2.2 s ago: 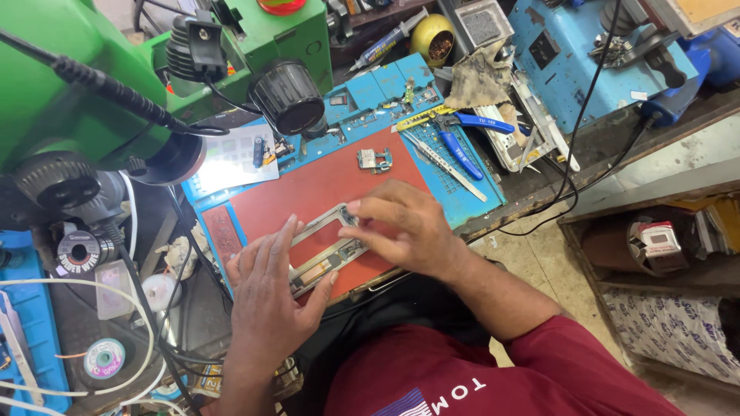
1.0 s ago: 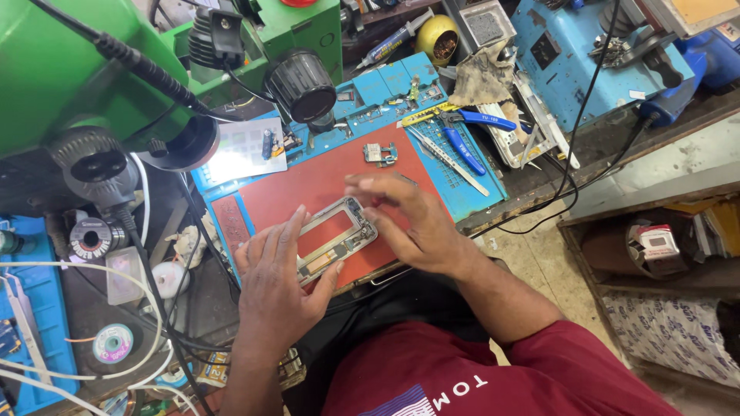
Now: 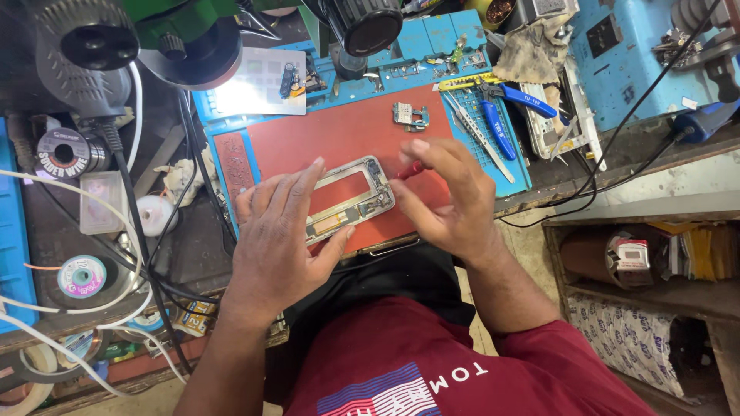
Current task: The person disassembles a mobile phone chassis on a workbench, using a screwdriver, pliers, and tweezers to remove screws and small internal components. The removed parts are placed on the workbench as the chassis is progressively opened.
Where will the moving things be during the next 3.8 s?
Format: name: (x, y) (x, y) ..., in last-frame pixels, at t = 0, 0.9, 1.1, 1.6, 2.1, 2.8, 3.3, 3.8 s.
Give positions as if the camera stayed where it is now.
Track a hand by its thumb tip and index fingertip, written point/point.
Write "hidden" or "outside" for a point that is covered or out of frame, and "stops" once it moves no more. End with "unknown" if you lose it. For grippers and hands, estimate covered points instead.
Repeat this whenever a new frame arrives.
silver phone chassis: (340, 199) (339, 198) (339, 198) (339, 199) (344, 200) (342, 204) (341, 215) (341, 216)
red screwdriver: (410, 170) (428, 170) (426, 171) (461, 158) (429, 85) stops
metal tweezers: (479, 136) (479, 136) (479, 136) (479, 136) (482, 137) (487, 137) (434, 154) (375, 174)
left hand: (349, 232)/(316, 161) (348, 233)/(315, 162) (349, 233)/(316, 162) (347, 232)/(315, 162) (350, 235)/(324, 151) (332, 190)/(322, 159) (323, 236)/(303, 188) (313, 200)/(288, 154)
right hand: (403, 181)/(421, 137) (409, 183)/(452, 138) (408, 185)/(450, 140) (434, 172)/(476, 135) (434, 99)/(442, 81) (495, 151)/(504, 147) (446, 147)/(464, 113) (384, 184)/(364, 166)

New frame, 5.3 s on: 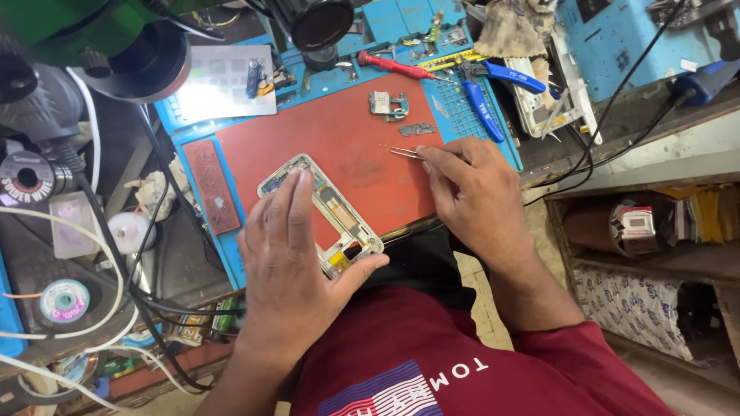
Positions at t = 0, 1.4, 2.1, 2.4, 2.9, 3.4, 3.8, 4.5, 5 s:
silver phone chassis: (320, 217) (323, 211) (320, 212) (317, 212) (319, 212) (337, 235) (343, 248) (335, 255) (331, 256)
metal tweezers: (430, 159) (453, 231) (415, 245) (412, 245) (423, 237) (471, 193) (475, 204) (463, 206) (458, 208)
left hand: (383, 262)/(303, 174) (350, 234)/(321, 141) (347, 233)/(343, 170) (344, 234)/(341, 170) (346, 237)/(329, 148) (361, 267)/(324, 162) (365, 281)/(333, 177) (366, 289)/(350, 184) (365, 292)/(344, 177)
right hand: (431, 168)/(425, 154) (424, 222)/(422, 203) (369, 214)/(376, 204) (368, 213)/(376, 206) (378, 214)/(389, 202) (434, 202)/(434, 193) (434, 212)/(433, 204) (425, 219)/(427, 209) (424, 220)/(426, 211)

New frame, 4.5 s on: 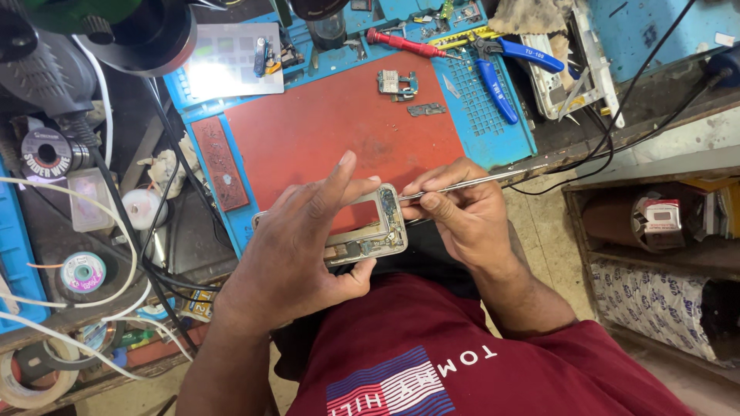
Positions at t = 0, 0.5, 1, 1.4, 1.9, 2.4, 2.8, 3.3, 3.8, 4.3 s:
silver phone chassis: (335, 229) (331, 230) (335, 228) (309, 203) (310, 202) (311, 200) (310, 199) (310, 200) (315, 199) (324, 187)
metal tweezers: (468, 184) (464, 186) (462, 181) (472, 166) (429, 210) (423, 230) (421, 236) (426, 221) (427, 182) (491, 175)
small dark phone component: (388, 205) (388, 205) (388, 205) (388, 205) (388, 205) (388, 205) (388, 205) (388, 205) (366, 167) (450, 110)
left hand: (367, 266)/(350, 156) (367, 268)/(343, 149) (368, 268)/(371, 186) (347, 228)/(349, 166) (346, 223)/(346, 161) (348, 222)/(348, 160) (347, 222)/(347, 155) (347, 223)/(346, 157) (348, 224)/(345, 151) (351, 212)/(342, 130)
right hand: (430, 198)/(432, 188) (429, 199)/(432, 190) (431, 192)/(431, 183) (427, 174)/(432, 159) (380, 196)/(385, 187) (372, 202)/(378, 197) (371, 202)/(377, 197) (378, 199)/(387, 191) (378, 181)/(382, 173) (455, 151)/(463, 146)

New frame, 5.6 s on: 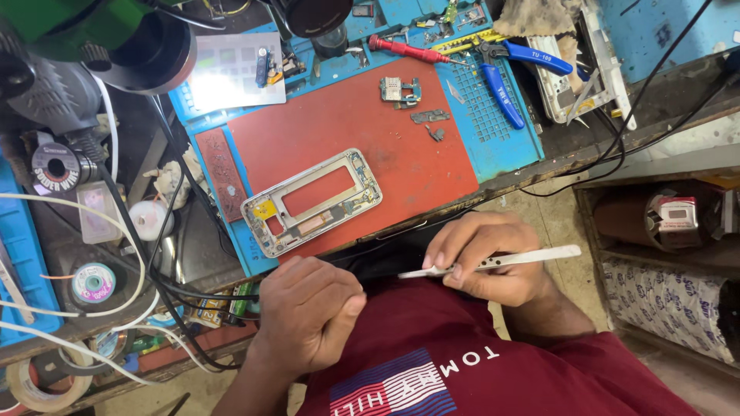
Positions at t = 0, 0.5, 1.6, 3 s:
metal tweezers: (491, 262) (495, 241) (398, 248) (430, 223)
left hand: (375, 298)/(365, 296) (348, 290)/(333, 299) (328, 231)/(285, 160) (331, 234)/(286, 161)
right hand: (442, 283)/(459, 280) (453, 257)/(463, 251) (359, 230)/(363, 228) (400, 191)/(402, 198)

